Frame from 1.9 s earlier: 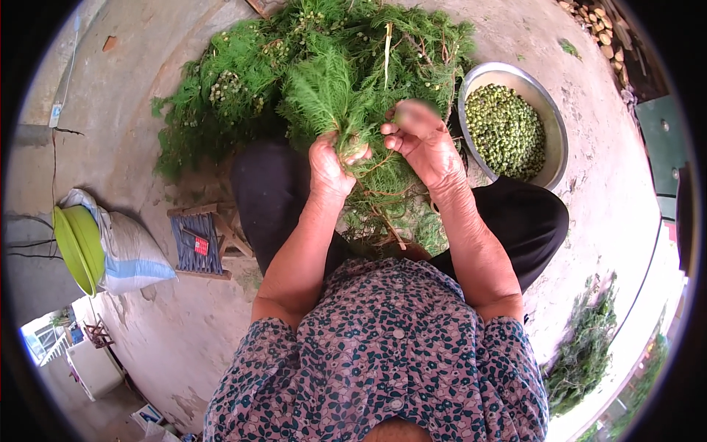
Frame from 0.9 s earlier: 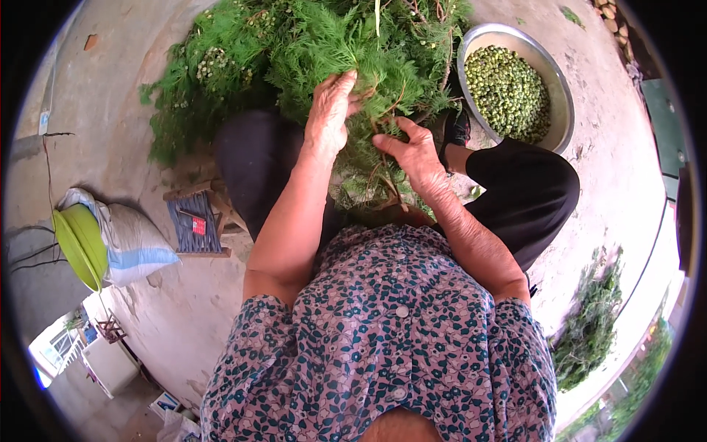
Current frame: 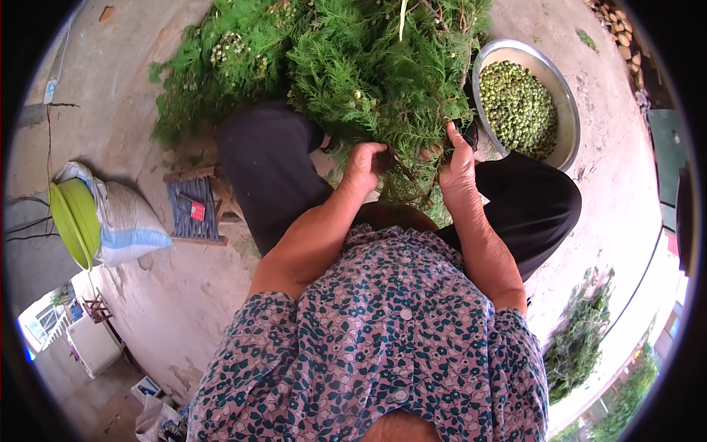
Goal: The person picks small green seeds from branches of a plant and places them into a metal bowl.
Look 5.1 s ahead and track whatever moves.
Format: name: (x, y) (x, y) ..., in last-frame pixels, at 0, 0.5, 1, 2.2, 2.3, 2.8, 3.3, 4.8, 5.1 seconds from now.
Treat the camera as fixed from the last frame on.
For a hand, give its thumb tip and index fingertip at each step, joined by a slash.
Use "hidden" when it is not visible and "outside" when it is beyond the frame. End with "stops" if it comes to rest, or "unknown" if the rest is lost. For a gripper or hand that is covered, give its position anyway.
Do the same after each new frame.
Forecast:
leafy cypress branch with green seeds: (387, 119) (396, 100) (375, 11) (391, 4) (389, 5) outside outside outside outside
left hand: (382, 145)/(385, 145) (381, 116)/(390, 113) (401, 42)/(389, 26) outside outside outside outside outside outside
right hand: (449, 123)/(437, 116) (459, 107)/(452, 113) (469, 37)/(481, 28) (427, 7)/outside (428, 6)/outside (404, 13)/(412, 3) (395, 10)/(400, 2) (388, 8)/(389, 2) outside

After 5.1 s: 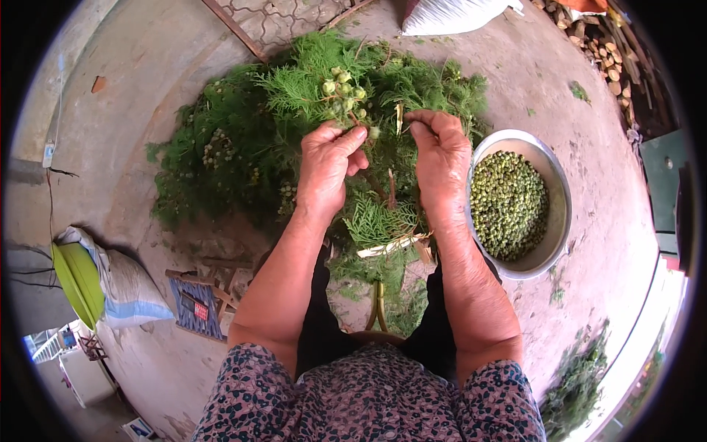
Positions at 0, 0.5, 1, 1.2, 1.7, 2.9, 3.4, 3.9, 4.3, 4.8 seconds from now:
leafy cypress branch with green seeds: (359, 141) (366, 148) (375, 150) (371, 151) (372, 151) (373, 163) (374, 163) (374, 167) stops
left hand: (364, 128)/(362, 135) (367, 129)/(366, 134) (372, 127)/(370, 129) (368, 124)/(368, 127) (380, 131)/(383, 133) (378, 133)/(379, 137) (379, 137)/(377, 150) (377, 130)/(370, 149) (383, 139)/(371, 160) (376, 125)/(371, 139)
right hand: (413, 125)/(413, 119) (389, 132)/(384, 132) (423, 119)/(415, 108) (462, 109)/(464, 90) (388, 126)/(391, 119) (410, 115)/(403, 116) (383, 129)/(388, 116) (404, 117)/(399, 107) (391, 126)/(392, 110) (404, 120)/(398, 122)

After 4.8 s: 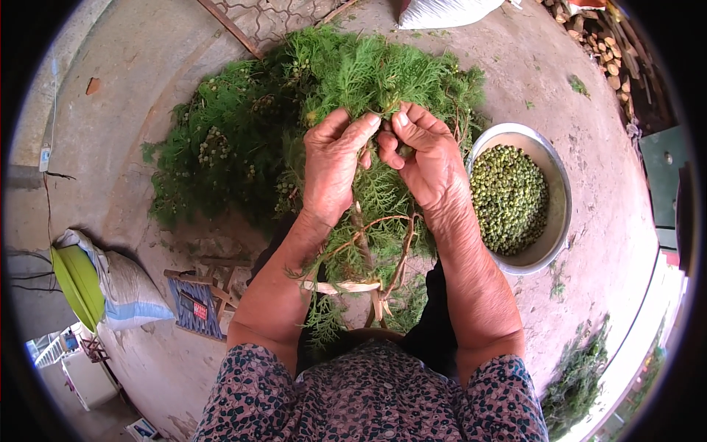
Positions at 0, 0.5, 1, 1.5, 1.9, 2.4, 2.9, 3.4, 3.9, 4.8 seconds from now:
handful of small green seeds: (405, 148) (419, 140) (420, 143) (412, 138) (407, 140) (408, 143) (406, 143) (422, 137) hidden hidden
left hand: (372, 117)/(367, 132) (365, 111)/(364, 126) (373, 117)/(379, 128) (374, 123)/(374, 119) (388, 132)/(384, 121) (395, 131)/(386, 126) (385, 130)/(383, 126) (384, 133)/(386, 127) (385, 134)/(381, 149) (366, 114)/(370, 127)
right hand: (400, 112)/(395, 115) (417, 104)/(405, 98) (420, 103)/(408, 97) (421, 98)/(406, 96) (412, 100)/(402, 94) (407, 105)/(403, 100) (404, 104)/(405, 99) (430, 96)/(420, 91) (388, 112)/(391, 113) (377, 120)/(383, 122)

